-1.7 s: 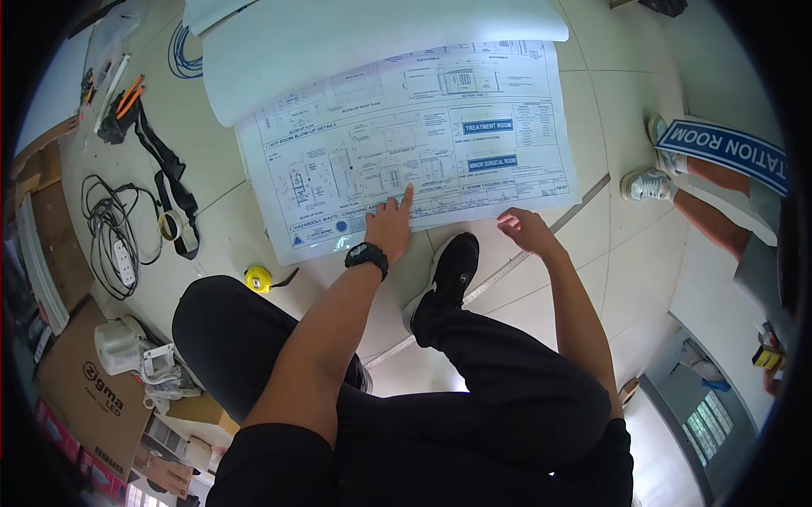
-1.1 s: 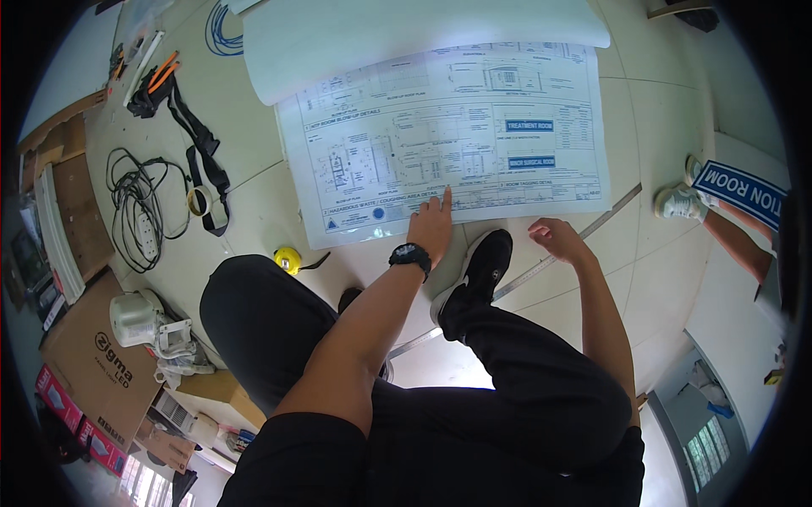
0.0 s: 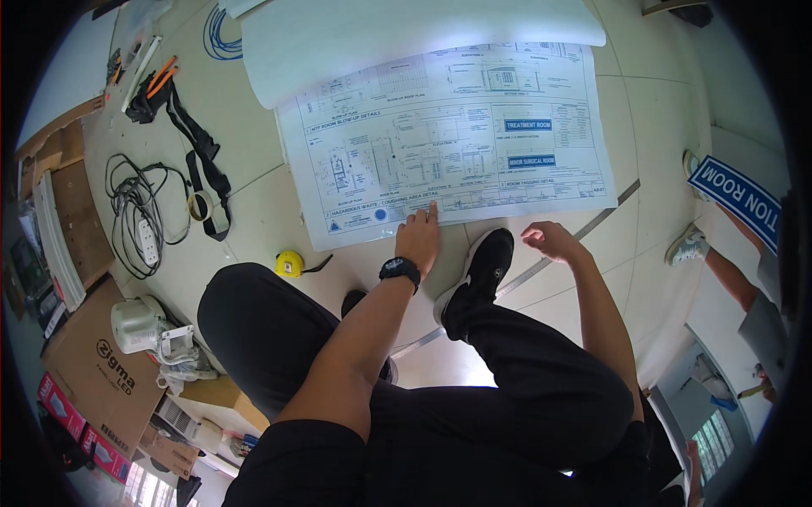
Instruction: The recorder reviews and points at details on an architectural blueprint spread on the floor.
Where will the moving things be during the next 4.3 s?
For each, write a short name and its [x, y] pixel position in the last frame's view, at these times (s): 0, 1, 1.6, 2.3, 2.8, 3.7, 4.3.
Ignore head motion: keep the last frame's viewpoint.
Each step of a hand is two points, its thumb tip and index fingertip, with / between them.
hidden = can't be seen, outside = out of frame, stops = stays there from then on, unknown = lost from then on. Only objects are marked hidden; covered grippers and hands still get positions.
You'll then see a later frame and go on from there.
left hand: [432, 229]/[431, 203] [427, 226]/[430, 205] [425, 229]/[429, 205] [421, 233]/[430, 204] stops
right hand: [526, 240]/[525, 237] [524, 237]/[523, 232] [517, 233]/[516, 228] [497, 233]/[492, 201] [522, 226]/[529, 192] stops

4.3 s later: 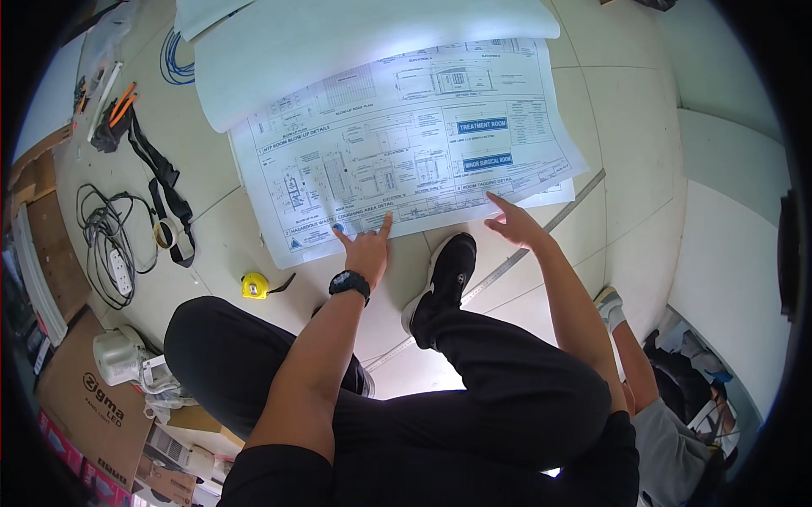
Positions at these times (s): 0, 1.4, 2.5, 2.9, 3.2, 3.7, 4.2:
right hand: [486, 224]/[488, 194] [485, 224]/[490, 194] [484, 223]/[488, 193] [484, 224]/[487, 196] [491, 212]/[495, 192] [501, 207]/[501, 197] [504, 206]/[502, 197]

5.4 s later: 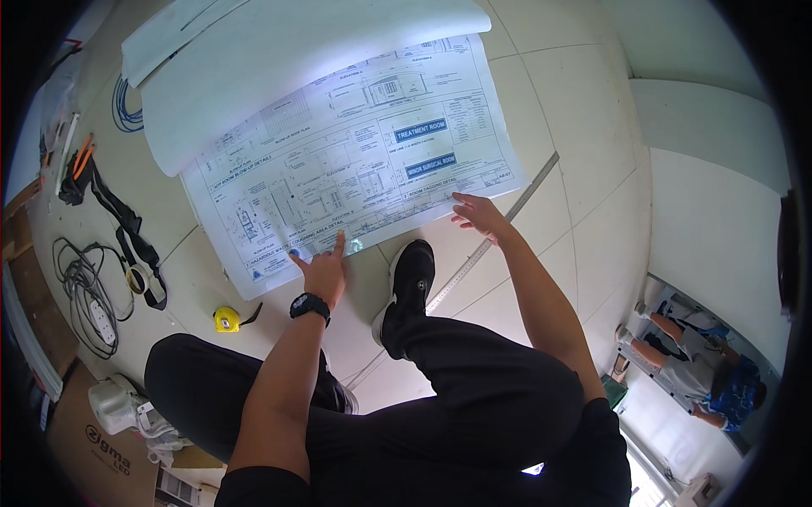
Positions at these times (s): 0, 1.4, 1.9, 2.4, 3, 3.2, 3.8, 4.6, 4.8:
left hand: [338, 266]/[337, 234] [323, 224]/[307, 211] [320, 226]/[308, 217] [315, 218]/[307, 215] [312, 210]/[308, 213] stops

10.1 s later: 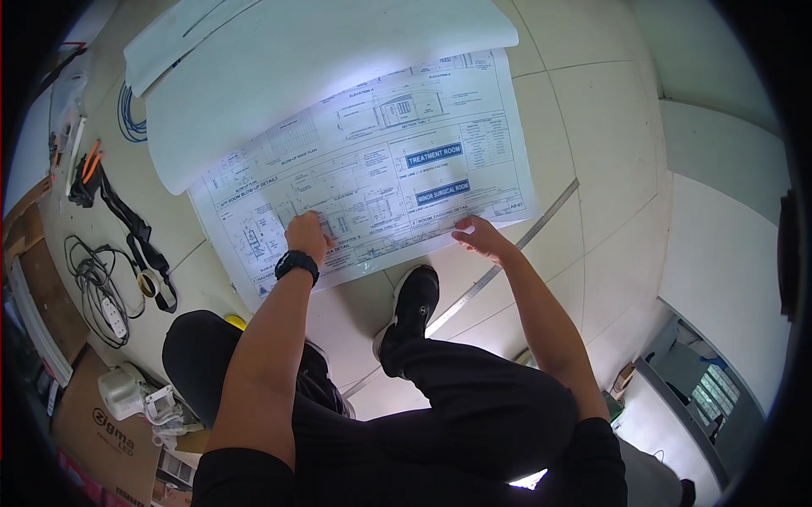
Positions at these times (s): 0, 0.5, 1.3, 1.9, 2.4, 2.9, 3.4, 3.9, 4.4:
right hand: [451, 235]/[458, 230] [452, 236]/[457, 230] [452, 236]/[458, 230] [451, 235]/[457, 230] [451, 235]/[458, 229] [451, 236]/[457, 230] [510, 260]/[519, 258] [482, 266]/[497, 271] [489, 269]/[494, 267]

